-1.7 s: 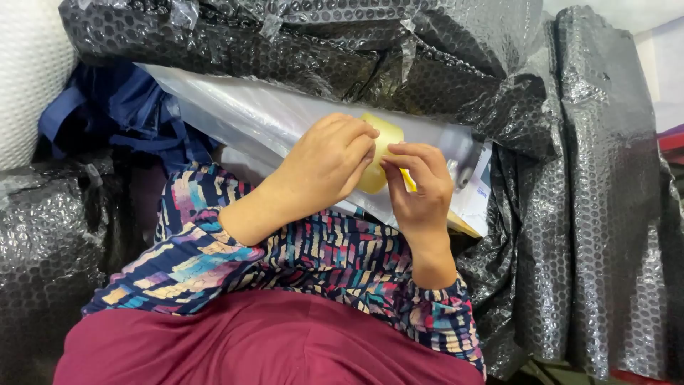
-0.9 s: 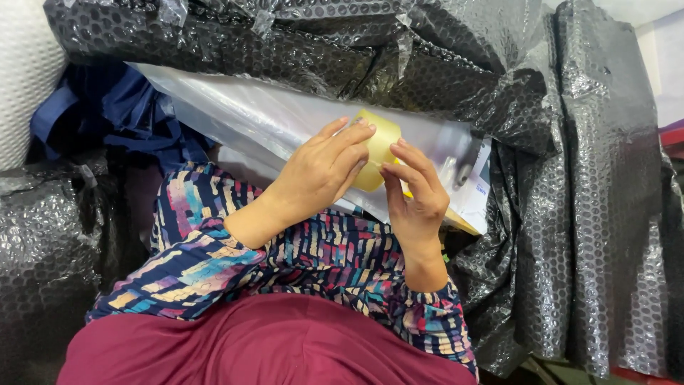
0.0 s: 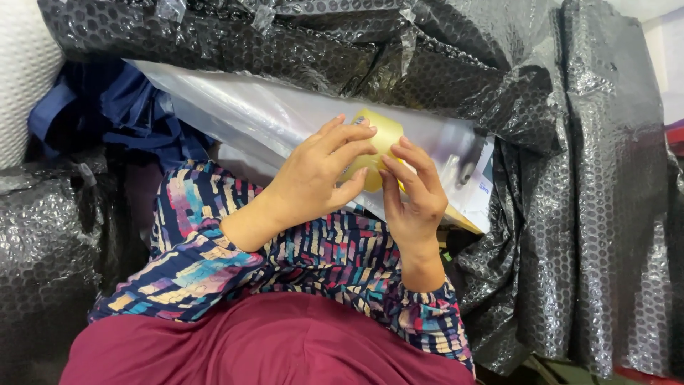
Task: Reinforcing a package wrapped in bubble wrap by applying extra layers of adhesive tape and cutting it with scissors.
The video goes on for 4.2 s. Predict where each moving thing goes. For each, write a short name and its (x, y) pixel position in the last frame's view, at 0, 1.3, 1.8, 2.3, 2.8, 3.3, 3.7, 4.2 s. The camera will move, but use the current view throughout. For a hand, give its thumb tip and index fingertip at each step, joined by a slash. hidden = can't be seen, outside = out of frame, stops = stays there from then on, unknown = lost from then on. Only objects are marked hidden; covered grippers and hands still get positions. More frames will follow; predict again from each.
roll of clear yellowish packing tape: (376, 145) (376, 146) (377, 146) (384, 148) (392, 151) (404, 155) (417, 161) (544, 220)
left hand: (370, 168)/(378, 148) (373, 170)/(372, 163) (372, 168)/(373, 165) (374, 172)/(371, 169) (372, 174)/(369, 171) (373, 178)/(372, 173) (381, 188)/(387, 179) (434, 213)/(450, 193)
right hand: (379, 165)/(382, 155) (390, 172)/(387, 170) (387, 174)/(384, 170) (388, 177)/(384, 174) (388, 179)/(384, 177) (407, 193)/(413, 188) (408, 174)/(425, 154) (515, 208)/(535, 196)

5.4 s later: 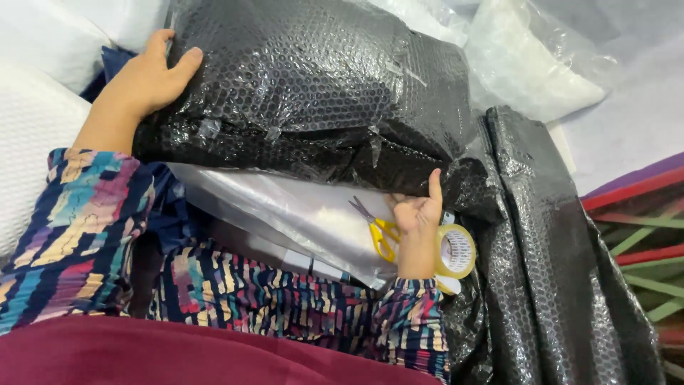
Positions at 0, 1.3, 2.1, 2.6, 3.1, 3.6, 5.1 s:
package wrapped in black bubble wrap: (315, 91) (309, 84) (293, 81) (286, 76) (281, 74) (282, 80) (272, 119)
left hand: (193, 57)/(166, 33) (197, 198)/(194, 187) (275, 160)/(275, 151) (215, 136)/(203, 122) (223, 119)/(194, 101) (219, 114)/(158, 81) outside
right hand: (436, 173)/(414, 163) (393, 235)/(388, 217) (476, 112)/(483, 125) (463, 67)/(469, 65) (410, 18)/(423, 47) (400, 10)/(423, 42) (404, 119)/(416, 119)

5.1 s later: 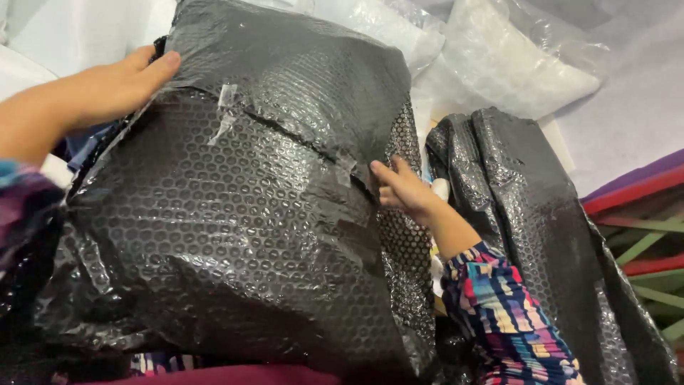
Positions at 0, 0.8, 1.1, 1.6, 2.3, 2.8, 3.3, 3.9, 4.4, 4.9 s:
package wrapped in black bubble wrap: (240, 187) (247, 203) (234, 192) (220, 180) (240, 170) (241, 180) (274, 156) (276, 164) (260, 169) (242, 169)
left hand: (168, 64)/(151, 52) (16, 334)/(42, 335) (6, 148)/(34, 146) (32, 217)/(26, 183) (80, 107)/(92, 91) (71, 123)/(59, 93) (137, 105)/(105, 62) (204, 244)/(226, 194) (206, 243)/(232, 220) (269, 238)/(265, 198)
right hand: (379, 166)/(393, 159) (394, 153)/(409, 129) (397, 194)/(395, 164) (424, 97)/(423, 101) (444, 157)/(455, 175) (445, 120)/(439, 140) (449, 151)/(454, 151) (298, 223)/(283, 187) (308, 215)/(289, 200) (290, 219)/(271, 205)

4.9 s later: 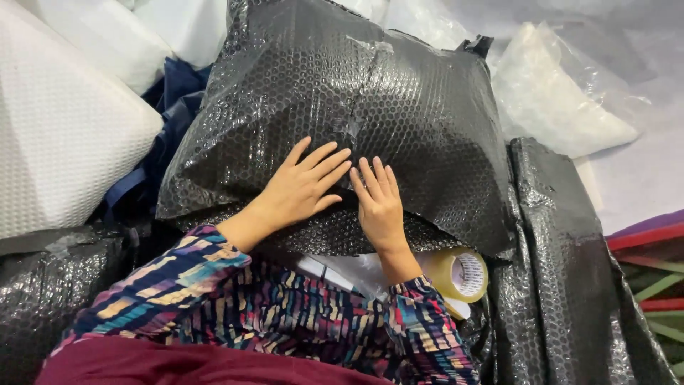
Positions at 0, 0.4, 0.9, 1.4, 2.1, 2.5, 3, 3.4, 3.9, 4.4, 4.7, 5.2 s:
package wrapped in black bubble wrap: (342, 128) (338, 124) (339, 117) (338, 108) (338, 105) (337, 109) (337, 110) (338, 107) (335, 109) (338, 105) (337, 114) (345, 117)
left hand: (340, 197)/(349, 160) (337, 172)/(346, 162) (332, 164)/(342, 156) (333, 169)/(341, 153) (334, 168)/(342, 152) (335, 170)/(342, 154) (334, 170)/(342, 154) (333, 169)/(342, 153) (334, 171)/(342, 154) (329, 174)/(339, 153) (330, 168)/(342, 155) (333, 168)/(342, 159)
right hand: (362, 185)/(351, 168) (360, 189)/(348, 172) (365, 147)/(359, 137) (373, 34)/(368, 25) (374, 12)/(376, 14) (401, 16)/(401, 13) (401, 12)/(403, 9) (428, 13)/(431, 11) (358, 19)/(354, 17) (277, 45)/(265, 18) (378, 95)/(366, 86) (362, 154)/(365, 129)

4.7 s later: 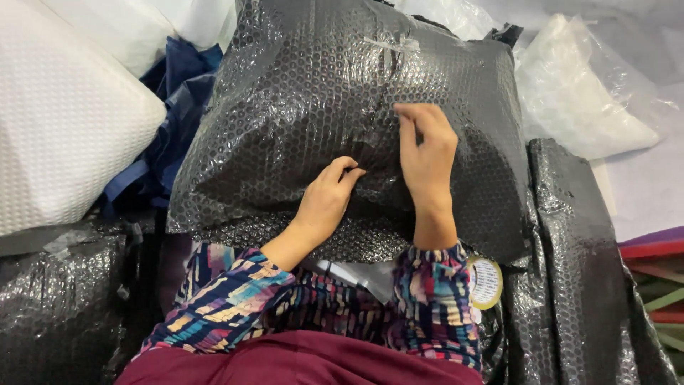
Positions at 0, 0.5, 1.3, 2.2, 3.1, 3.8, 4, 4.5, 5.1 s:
roll of clear yellowish packing tape: (483, 283) (483, 283) (483, 283) (483, 283) (491, 269) (571, 255) (545, 250) (548, 256) (540, 252)
package wrapped in black bubble wrap: (358, 128) (369, 135) (383, 155) (389, 186) (371, 184) (365, 180) (369, 182) (371, 185) (374, 187)
left hand: (348, 182)/(361, 170) (351, 182)/(362, 173) (351, 194)/(367, 181) (397, 236)/(403, 208) (387, 236)/(395, 208) (381, 223)/(393, 200) (382, 231)/(395, 202) (382, 242)/(392, 202) (377, 238)/(389, 199)
right hand: (406, 115)/(394, 106) (383, 170)/(388, 146) (377, 208)/(388, 183) (408, 266)/(416, 247) (482, 298)/(495, 287) (549, 273)/(556, 259) (528, 274)/(528, 256) (527, 273)/(536, 262) (568, 285)/(563, 278)

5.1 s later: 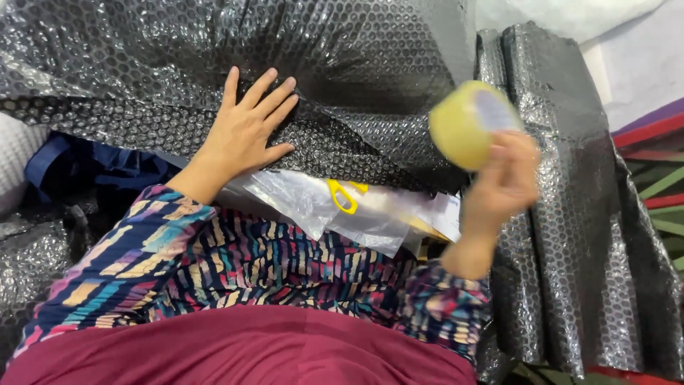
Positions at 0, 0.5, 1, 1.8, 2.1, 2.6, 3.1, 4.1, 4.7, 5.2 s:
roll of clear yellowish packing tape: (476, 125) (356, 142) (356, 142) (358, 153) (351, 170) (334, 152) (320, 150) (323, 166) (317, 170) (319, 170)
package wrapped in black bubble wrap: (251, 70) (235, 70) (238, 70) (239, 97) stops
yellow-handled scissors: (343, 194) (343, 194) (343, 194) (343, 194) (343, 194) (341, 196) (369, 221) (381, 164) stops
left hand: (292, 146)/(295, 95) (325, 155)/(332, 114) (330, 167)/(339, 123) (353, 172)/(353, 154) (346, 184)/(346, 167) (326, 170)/(321, 154) (312, 165)/(307, 148) (322, 197)/(316, 154) (316, 186)/(314, 178) (312, 195)/(314, 165)
right hand: (494, 142)/(489, 137) (356, 171)/(352, 156) (351, 174)/(368, 148) (369, 176)/(384, 155) (373, 179)/(375, 162) (337, 200)/(347, 192) (392, 239)/(395, 241) (334, 184)/(333, 168) (330, 182)/(327, 175) (325, 183)/(318, 173)

